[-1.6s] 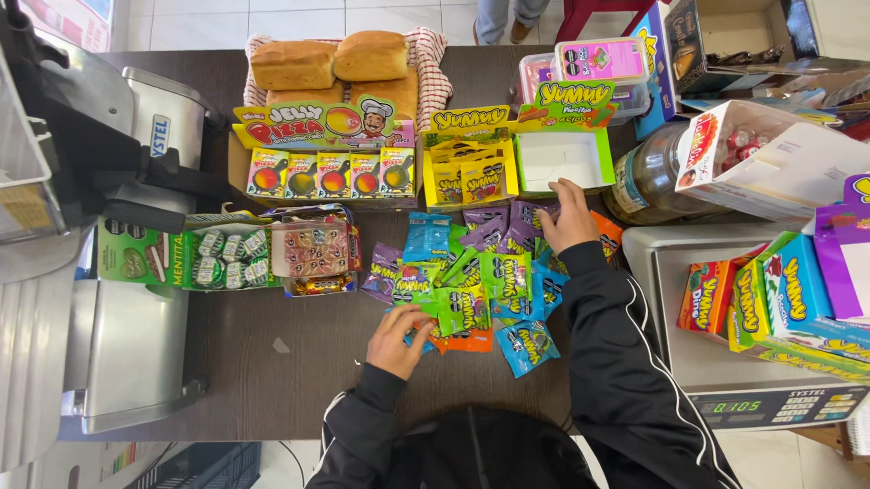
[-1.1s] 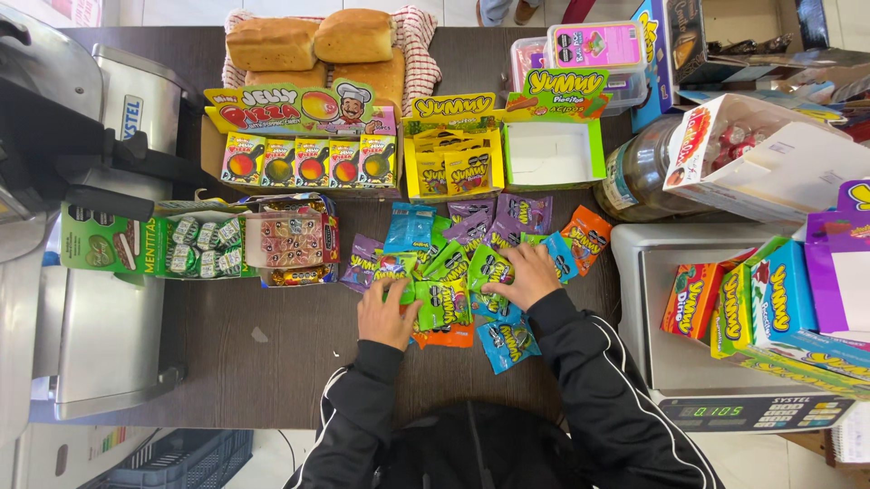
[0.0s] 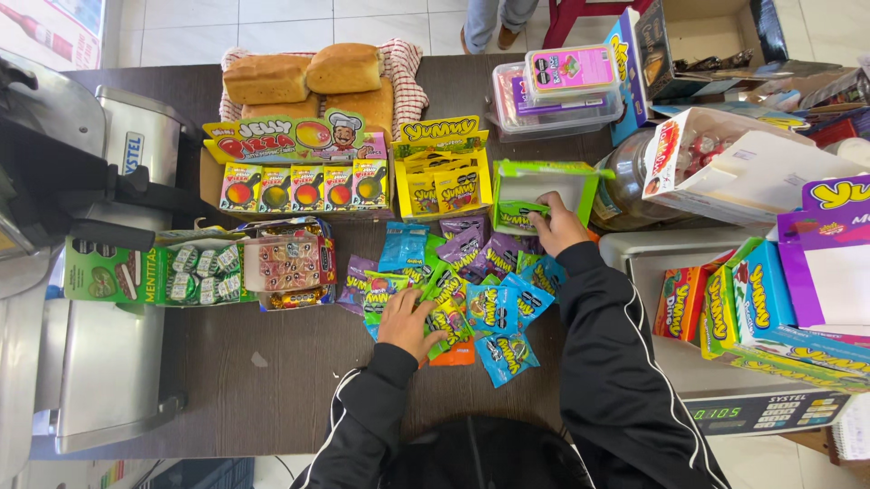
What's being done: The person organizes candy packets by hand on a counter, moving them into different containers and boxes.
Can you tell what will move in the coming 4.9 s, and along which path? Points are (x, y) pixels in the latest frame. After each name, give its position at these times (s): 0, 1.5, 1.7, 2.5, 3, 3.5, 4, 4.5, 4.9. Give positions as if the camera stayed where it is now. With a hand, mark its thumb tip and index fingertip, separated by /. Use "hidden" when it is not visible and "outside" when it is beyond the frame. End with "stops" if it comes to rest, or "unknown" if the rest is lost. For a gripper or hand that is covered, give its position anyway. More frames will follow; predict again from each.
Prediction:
green Yummy display box: (546, 194) (537, 181) (538, 177) (532, 186) stops
green Yummy candy packet: (521, 215) (511, 175) (511, 175) (493, 187) (495, 183) (504, 178) stops
green Yummy candy packet: (446, 315) (473, 254) (519, 197) (533, 187) stops
green Yummy candy packet: hidden hidden hidden hidden hidden hidden (427, 293) (454, 284) (477, 286)
green Yummy candy packet: hidden hidden hidden hidden hidden (435, 289) (386, 297) (384, 303) (397, 306)
left hand: (448, 334)/(434, 307) (470, 263)/(455, 248) (516, 189)/(507, 180) (505, 217)/(502, 218) (509, 219)/(507, 217) (424, 272)/(428, 267) (410, 319)/(402, 289) (392, 301)/(355, 270) (391, 296)/(388, 289)
right hand: (531, 212)/(538, 203) (528, 228)/(525, 216) (537, 226)/(534, 222) (526, 214)/(521, 217) (522, 221)/(515, 202) (531, 245)/(512, 233) (428, 298)/(441, 271) (463, 275)/(474, 270) (484, 273)/(487, 260)

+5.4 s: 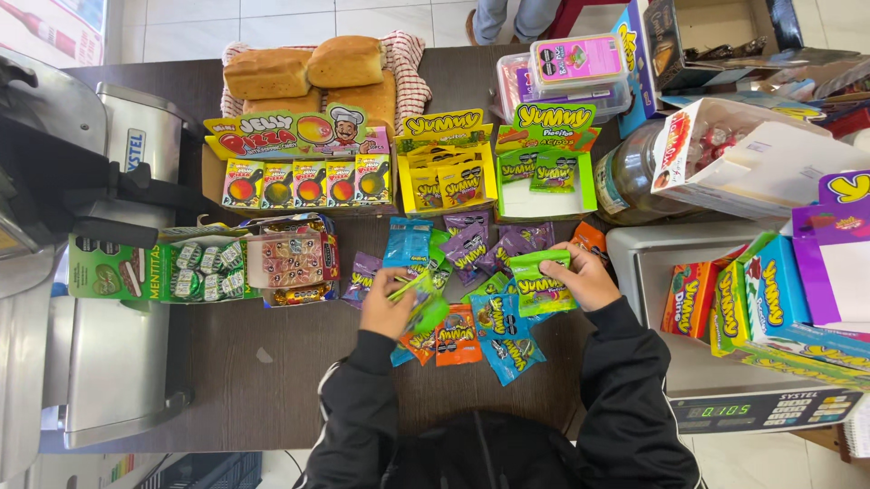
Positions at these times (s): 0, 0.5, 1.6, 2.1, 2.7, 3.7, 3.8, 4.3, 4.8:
green Yummy candy packet: (541, 283) (511, 288) (512, 290) (518, 288) (535, 282) (544, 277) (552, 279) (582, 307) (589, 317)
green Yummy candy packet: (423, 302) hidden (381, 278) stops
green Yummy candy packet: hidden (440, 246) (440, 246) (440, 246) (440, 244) (421, 254) (413, 250) stops
left hand: (411, 291)/(403, 273) (417, 272)/(417, 257) (448, 286)/(414, 283) (434, 297)/(411, 283) (436, 266)/(433, 242) (413, 272)/(401, 240) (428, 271)/(419, 243) (509, 287)/(490, 279) (462, 276)/(458, 270)
right hand: (541, 266)/(540, 259) (514, 276)/(514, 266) (521, 275)/(520, 267) (521, 272)/(523, 264) (544, 266)/(544, 261) (543, 269)/(550, 253) (550, 273)/(556, 259) (578, 299)/(588, 277) (596, 312)/(599, 298)

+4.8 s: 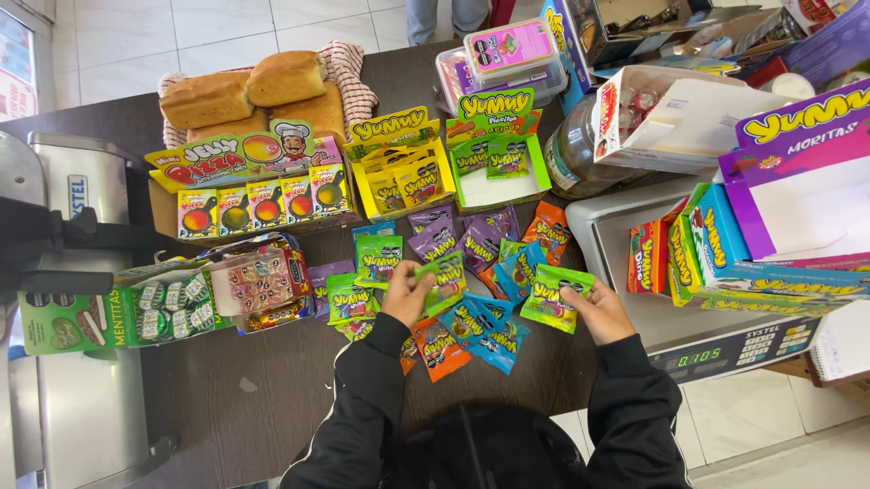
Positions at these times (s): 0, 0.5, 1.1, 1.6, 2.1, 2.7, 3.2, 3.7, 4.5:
green Yummy candy packet: (556, 297) (528, 248) (511, 166) (505, 172) (503, 170) (512, 173) stops
green Yummy candy packet: (442, 281) (442, 240) (484, 164) (475, 176) (468, 174) (473, 178) (473, 178) (473, 178) hidden
green Yummy candy packet: hidden hidden hidden hidden hidden hidden (480, 278) (446, 254) (484, 184)
blue Yummy candy packet: (517, 272) (517, 272) (517, 272) (517, 272) (517, 272) (519, 275) (507, 282) (505, 257) (503, 258)
left hand: (429, 277)/(424, 273) (430, 230)/(437, 224) (469, 158)/(478, 149) (474, 173)/(475, 166) (479, 209)/(472, 210) (519, 293)/(497, 242) (496, 286)/(486, 267) (431, 253)/(434, 252) (486, 239)/(482, 218)
right hand: (562, 291)/(564, 278) (537, 237)/(535, 233) (528, 161)/(526, 154) (516, 175)/(516, 154) (502, 198)/(485, 193) (530, 273)/(540, 242) (506, 281)/(508, 262) (515, 249)/(521, 233) (498, 182)/(502, 179)

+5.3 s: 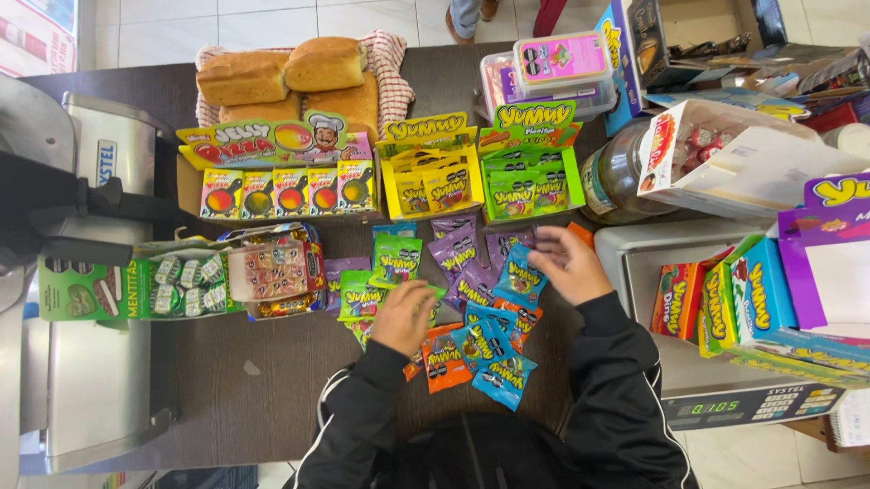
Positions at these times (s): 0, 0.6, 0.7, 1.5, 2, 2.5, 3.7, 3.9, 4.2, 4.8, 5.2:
purple Yummy Moritas display box: (835, 272) (835, 272) (835, 272) (835, 272) (835, 272) outside outside outside outside (549, 287) (445, 277)
stack of nested colorful Yummy boxes: (748, 299) (748, 299) (748, 299) (748, 299) (748, 299) (749, 311) (723, 270) (721, 269) (790, 248) (814, 293) (814, 293)
left hand: (435, 301)/(434, 292) (376, 331)/(375, 307) (388, 342)/(378, 316) (491, 351)/(492, 339) (778, 374)/(765, 294) (826, 351)/(824, 324) (779, 367)/(767, 287) (796, 363)/(776, 294) (751, 369)/(761, 329) (465, 318)/(470, 303) (433, 313)/(378, 272)
right hand: (530, 256)/(542, 233) (462, 307)/(443, 291) (435, 331)/(431, 304) (524, 347)/(524, 321) outside outside outside outside outside (619, 315)/(630, 321) (492, 312)/(511, 295)

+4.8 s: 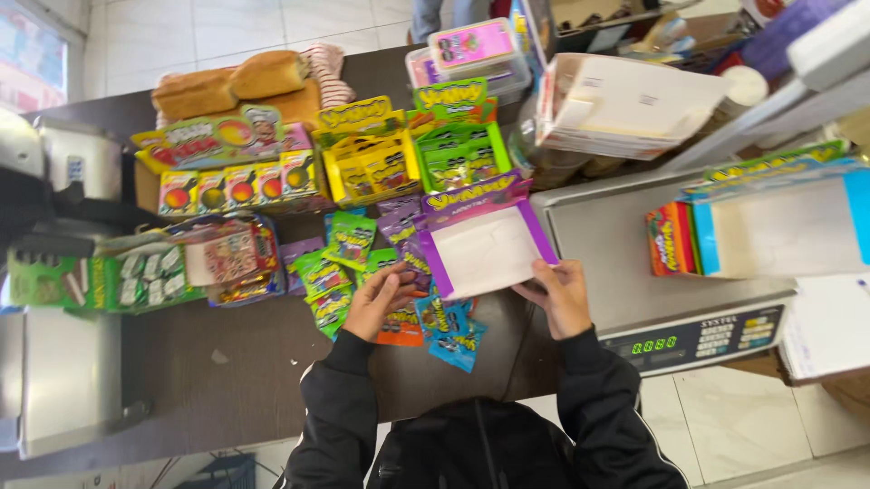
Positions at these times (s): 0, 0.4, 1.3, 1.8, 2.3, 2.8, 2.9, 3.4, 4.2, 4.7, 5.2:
purple Yummy Moritas display box: (484, 249) (382, 251) (347, 258) (365, 253) (354, 259) (338, 257) (338, 256) (352, 255) (319, 290) (334, 281) (365, 262)
purple Yummy candy packet: hidden hidden (417, 258) (310, 255) (267, 253) stops
purple Yummy candy packet: hidden hidden hidden hidden (391, 241) (411, 232) (410, 228) (341, 246) (299, 272) stops
purple Yummy candy packet: hidden hidden hidden hidden hidden hidden hidden (381, 212) (397, 218) (404, 235) (353, 273)
left hand: (397, 277)/(405, 267) (361, 270)/(312, 241) (313, 275)/(292, 247) (330, 274)/(319, 249) (314, 281)/(308, 256) (295, 285)/(288, 260) (296, 283)/(288, 259) (310, 280)/(302, 256) (279, 321)/(268, 297) (294, 312)/(282, 287) (325, 289)/(315, 262)
right hand: (536, 258)/(552, 265) (430, 275)/(451, 261) (430, 259)/(441, 249) (350, 246)/(351, 244) (383, 219)/(375, 210) (416, 236)/(429, 216) (415, 238)/(433, 212) (371, 238)/(372, 236) (396, 222)/(429, 205) (414, 235)/(422, 237) (370, 270)/(370, 265)

